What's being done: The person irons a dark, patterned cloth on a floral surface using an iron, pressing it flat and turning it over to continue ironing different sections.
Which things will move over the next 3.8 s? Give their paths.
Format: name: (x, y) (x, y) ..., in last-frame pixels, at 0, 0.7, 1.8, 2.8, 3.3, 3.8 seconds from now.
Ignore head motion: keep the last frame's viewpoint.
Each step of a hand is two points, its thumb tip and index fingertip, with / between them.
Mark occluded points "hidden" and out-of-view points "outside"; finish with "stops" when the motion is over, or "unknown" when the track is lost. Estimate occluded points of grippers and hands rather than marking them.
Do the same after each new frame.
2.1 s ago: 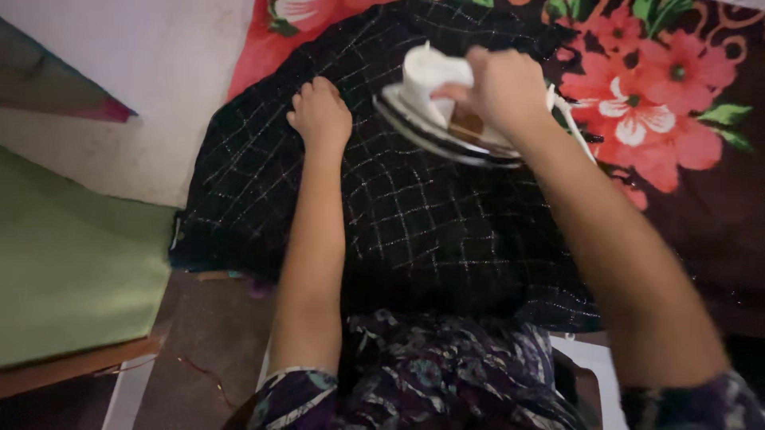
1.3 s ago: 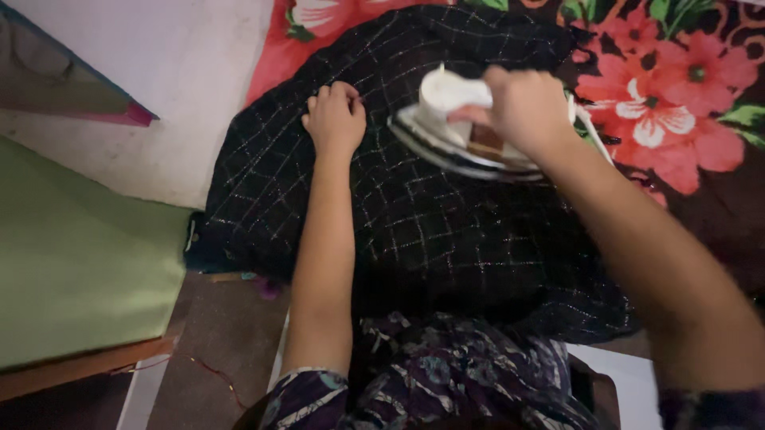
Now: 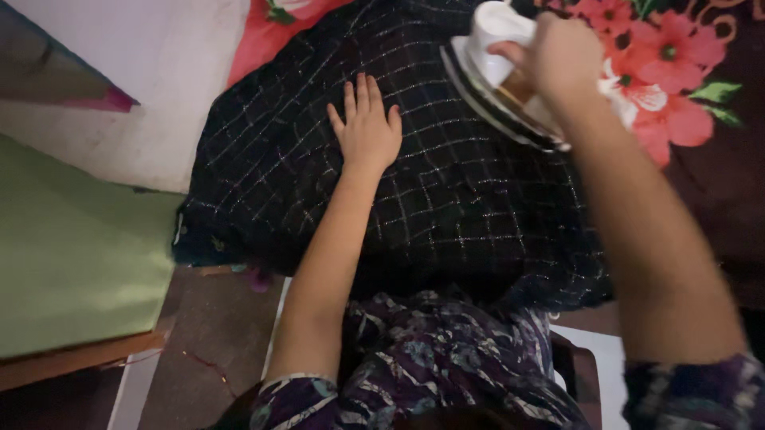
white electric iron: (520, 81) (649, 89) (656, 80) stops
black checked cloth: (394, 161) (403, 158) (400, 106) (405, 145) (412, 127) (364, 54)
left hand: (394, 110)/(367, 77) (384, 102)/(362, 77) outside (369, 134)/(354, 118) (294, 33)/(288, 33) outside
right hand: (491, 52)/(546, 39) (601, 57)/(657, 11) outside (531, 110)/(546, 94) unknown

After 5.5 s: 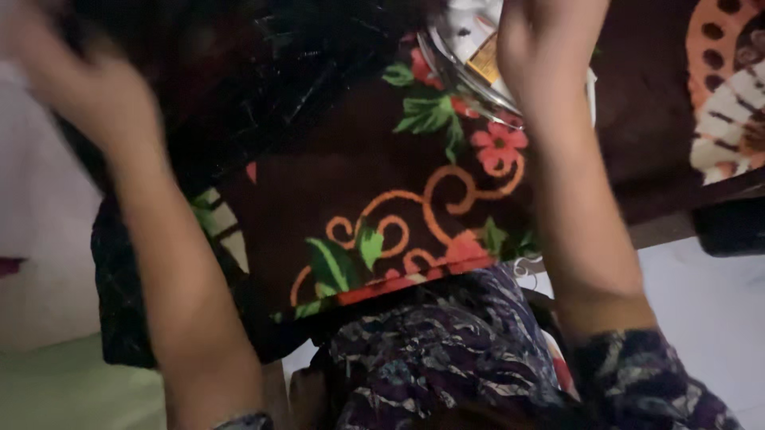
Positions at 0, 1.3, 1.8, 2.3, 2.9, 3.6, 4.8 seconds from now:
white electric iron: (493, 57) (493, 57) (502, 61) (528, 59) (560, 57) stops
black checked cloth: (227, 90) (257, 165) (265, 163) stops
left hand: (123, 69)/(104, 36) (344, 190)/(339, 160) (434, 159)/(436, 143) (471, 105)/(470, 100) (482, 91)/(480, 76) (400, 200)/(405, 190) (350, 136)/(327, 104)
right hand: (506, 13)/(501, 5) (496, 112)/(497, 94) (491, 24)/(499, 17) unknown

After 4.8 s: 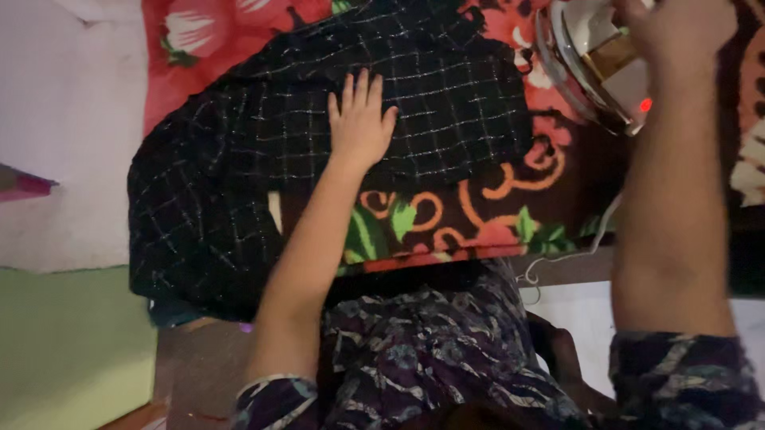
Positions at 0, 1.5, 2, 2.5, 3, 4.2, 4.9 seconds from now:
white electric iron: (610, 60) (515, 141) (512, 118) (501, 109) (508, 156) (447, 102) (444, 105)
black checked cloth: (311, 125) (307, 137) (306, 140) (313, 132) (307, 137) (292, 150) (316, 141)
left hand: (394, 111)/(377, 77) (351, 96)/(334, 67) (428, 202)/(422, 184) (422, 205)/(424, 194) (408, 213)/(405, 207) (338, 210)/(347, 197) (315, 103)/(289, 88)
right hand: (620, 3)/outside (507, 140)/(538, 104) (496, 110)/(518, 75) (479, 100)/(524, 70) (502, 157)/(527, 121) (427, 81)/(462, 62) (420, 91)/(454, 60)

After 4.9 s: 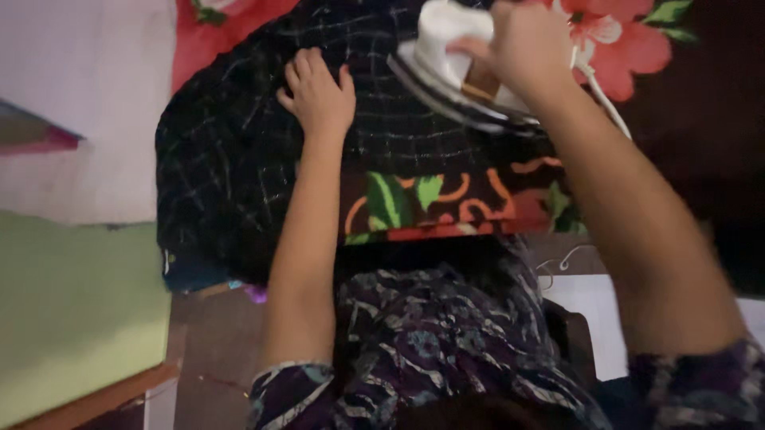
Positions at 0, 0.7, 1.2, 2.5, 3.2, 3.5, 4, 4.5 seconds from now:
white electric iron: (476, 74) (480, 111) (489, 127) (448, 46) (465, 111) (470, 134) (668, 70) (683, 49)
black checked cloth: (341, 107) (339, 107) (326, 112) (332, 105) (326, 106) (335, 104) stops
left hand: (342, 67)/(317, 50) (322, 67)/(320, 55) (319, 78)/(313, 56) (321, 74)/(314, 37) (301, 60)/(307, 34) (320, 62)/(319, 41) (317, 62)/(317, 39) (380, 145)/(379, 123)
right hand: (453, 58)/(491, 27) (463, 104)/(502, 75) (484, 125)/(506, 92) (428, 15)/outside unknown

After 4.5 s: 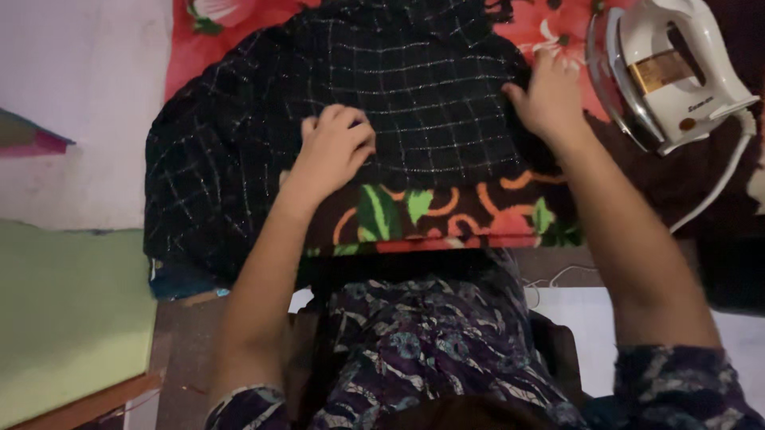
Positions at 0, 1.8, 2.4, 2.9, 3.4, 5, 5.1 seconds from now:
white electric iron: (669, 74) (669, 74) (669, 74) (669, 74) (669, 74) (480, 58) (490, 86)
black checked cloth: (329, 113) (338, 132) (343, 123) (339, 131) (346, 127) (351, 139) (349, 139)
right hand: (515, 81)/(542, 50) (463, 37)/(489, 3) (455, 49)/(486, 8) (454, 44)/(489, 4) (503, 33)/outside (460, 23)/outside (476, 66)/(512, 44)

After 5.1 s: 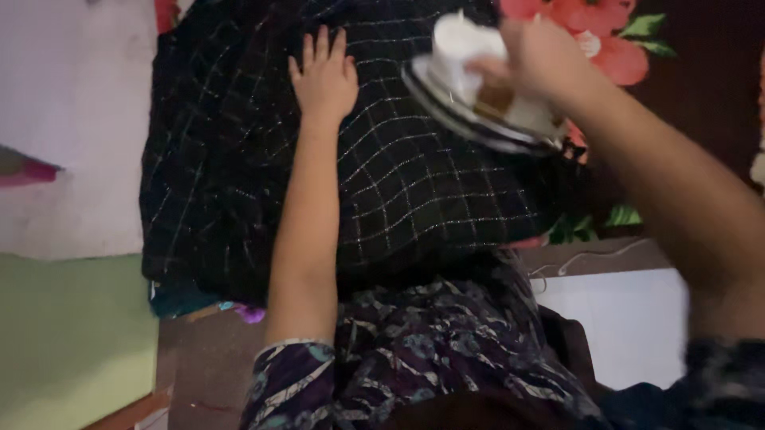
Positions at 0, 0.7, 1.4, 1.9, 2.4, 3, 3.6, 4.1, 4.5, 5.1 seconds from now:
white electric iron: (488, 91) (440, 56) (416, 57) (455, 94) (438, 85) (447, 107) (468, 173) (389, 81) (462, 112) (513, 66)
left hand: (348, 60)/(339, 30) (316, 62)/(316, 32) (318, 64)/(319, 35) (338, 70)/(318, 39) (334, 85)/(315, 55) (341, 90)/(332, 58) (313, 101)/(318, 73) (316, 111)/(302, 80) (320, 107)/(296, 78) (329, 113)/(297, 81)
right hand: (474, 72)/(509, 48) (420, 24)/outside (396, 23)/outside (444, 72)/(431, 13) (429, 63)/(433, 23) (423, 85)/(457, 60) (450, 173)/(457, 140) (359, 52)/(375, 16) (439, 96)/(470, 66) (500, 29)/(532, 9)

